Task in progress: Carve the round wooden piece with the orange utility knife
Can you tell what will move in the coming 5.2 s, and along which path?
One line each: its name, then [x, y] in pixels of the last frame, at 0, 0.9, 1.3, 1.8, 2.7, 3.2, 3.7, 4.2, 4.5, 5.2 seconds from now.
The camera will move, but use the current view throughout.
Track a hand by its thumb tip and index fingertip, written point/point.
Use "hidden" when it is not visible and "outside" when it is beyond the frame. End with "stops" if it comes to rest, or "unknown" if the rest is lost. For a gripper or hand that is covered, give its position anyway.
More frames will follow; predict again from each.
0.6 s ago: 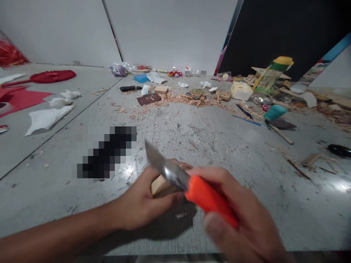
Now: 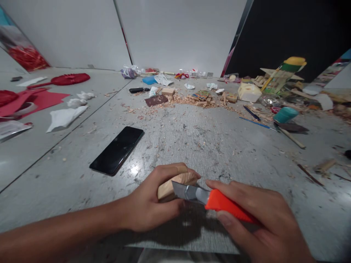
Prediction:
round wooden piece: [174, 186] [176, 190] [177, 189] [179, 181] [180, 176] [182, 179] [172, 178] [179, 176] [179, 175] [180, 178]
orange utility knife: [215, 200] [301, 186] [219, 213] [210, 208] [218, 210] [226, 204] [224, 206] [222, 208] [218, 205] [219, 207]
left hand: [190, 204]/[197, 178] [199, 227]/[203, 195] [195, 221]/[202, 187] [193, 215]/[195, 174] [195, 209]/[184, 174] [203, 217]/[183, 178] [196, 216]/[176, 171] [200, 214]/[181, 173] [200, 212]/[181, 170] [200, 219]/[183, 176]
right hand: [221, 205]/[210, 191] [227, 212]/[221, 181] [227, 218]/[213, 191] [216, 213]/[205, 187] [222, 216]/[212, 191] [235, 210]/[224, 185] unknown

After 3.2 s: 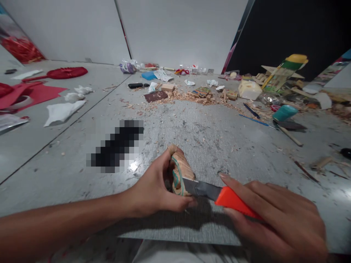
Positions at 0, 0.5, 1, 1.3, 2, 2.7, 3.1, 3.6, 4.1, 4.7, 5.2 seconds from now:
round wooden piece: [182, 173] [172, 172] [179, 171] [178, 169] [179, 172] [175, 198] [180, 176] [185, 174] [180, 185] [180, 196] [169, 191]
orange utility knife: [225, 197] [223, 199] [221, 201] [217, 198] [218, 200] [259, 169] [244, 181] [216, 202] [213, 192] [220, 198] [286, 165]
left hand: [202, 209]/[183, 172] [195, 208]/[176, 165] [199, 207]/[181, 168] [199, 205]/[181, 165] [199, 211]/[182, 170] [182, 259]/[181, 188] [195, 218]/[183, 174] [192, 217]/[200, 154] [180, 170]/[200, 192] [180, 172]/[198, 211] [160, 158]/[204, 204]

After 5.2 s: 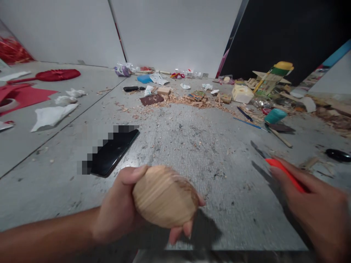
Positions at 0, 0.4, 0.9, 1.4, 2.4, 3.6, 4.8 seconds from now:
round wooden piece: [166, 197] [176, 185] [179, 177] [174, 181] [176, 184] [174, 179] [170, 185]
orange utility knife: [278, 167] [233, 206] [205, 207] [202, 209] [204, 211] [204, 206] [213, 200]
left hand: [157, 163]/[201, 208] [170, 166]/[202, 180] [179, 191]/[196, 169] [199, 223]/[194, 168] [208, 222]/[191, 183] [207, 204]/[186, 167] [198, 209]/[191, 175]
right hand: [268, 174]/[268, 163] [235, 212]/[223, 190] [208, 216]/[199, 193] [203, 221]/[194, 195] [209, 212]/[209, 191] [208, 210]/[206, 185] [212, 206]/[213, 182]

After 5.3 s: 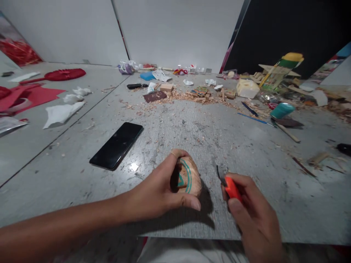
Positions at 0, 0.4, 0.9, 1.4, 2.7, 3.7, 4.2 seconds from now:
round wooden piece: [187, 178] [187, 183] [187, 181] [185, 172] [187, 176] [183, 171] [185, 174]
orange utility knife: [230, 188] [215, 196] [219, 202] [216, 200] [221, 202] [239, 199] [222, 201]
left hand: [207, 204]/[194, 163] [197, 193]/[193, 184] [197, 212]/[206, 167] [203, 203]/[194, 161] [203, 220]/[198, 170] [201, 200]/[189, 163] [193, 203]/[190, 167]
right hand: [225, 196]/[221, 180] [216, 200]/[202, 186] [216, 211]/[209, 188] [217, 205]/[210, 185] [223, 206]/[216, 191] [243, 206]/[232, 185] [226, 204]/[217, 184]

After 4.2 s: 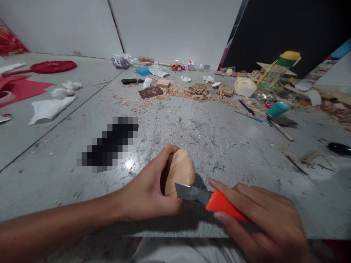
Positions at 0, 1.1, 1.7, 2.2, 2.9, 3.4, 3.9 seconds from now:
round wooden piece: [179, 173] [184, 172] [182, 206] [183, 179] [183, 180] [178, 194] [183, 179]
orange utility knife: [216, 202] [213, 202] [265, 156] [217, 214] [221, 204] [280, 151] [236, 207]
left hand: [187, 203]/[185, 166] [199, 213]/[194, 162] outside/[195, 188] [202, 225]/[191, 174] [195, 228]/[190, 178] [192, 250]/[191, 179] [193, 226]/[200, 168]
right hand: [221, 204]/[212, 184] [218, 207]/[208, 186] [264, 166]/[260, 155] [226, 218]/[213, 193] [229, 210]/[221, 186] [273, 158]/[273, 151] [238, 217]/[225, 194]

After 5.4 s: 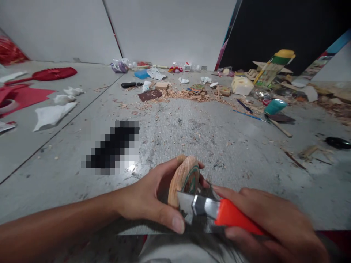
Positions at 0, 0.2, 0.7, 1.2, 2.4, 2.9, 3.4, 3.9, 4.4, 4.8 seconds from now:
round wooden piece: [184, 183] [186, 181] [189, 187] [183, 212] [179, 183] [177, 204] [178, 185] [179, 184] [176, 192] [174, 173]
orange utility knife: hidden [215, 208] [219, 205] [301, 173] [205, 202] [269, 152] [209, 204] [203, 200] [294, 166] [217, 201]
left hand: [183, 261]/[204, 170] [189, 260]/[204, 173] [192, 259]/[203, 191] outside/[214, 198] [183, 222]/[182, 197] outside/[188, 214] [190, 243]/[189, 198] [186, 232]/[185, 205] [175, 250]/[189, 205] [190, 215]/[192, 177]

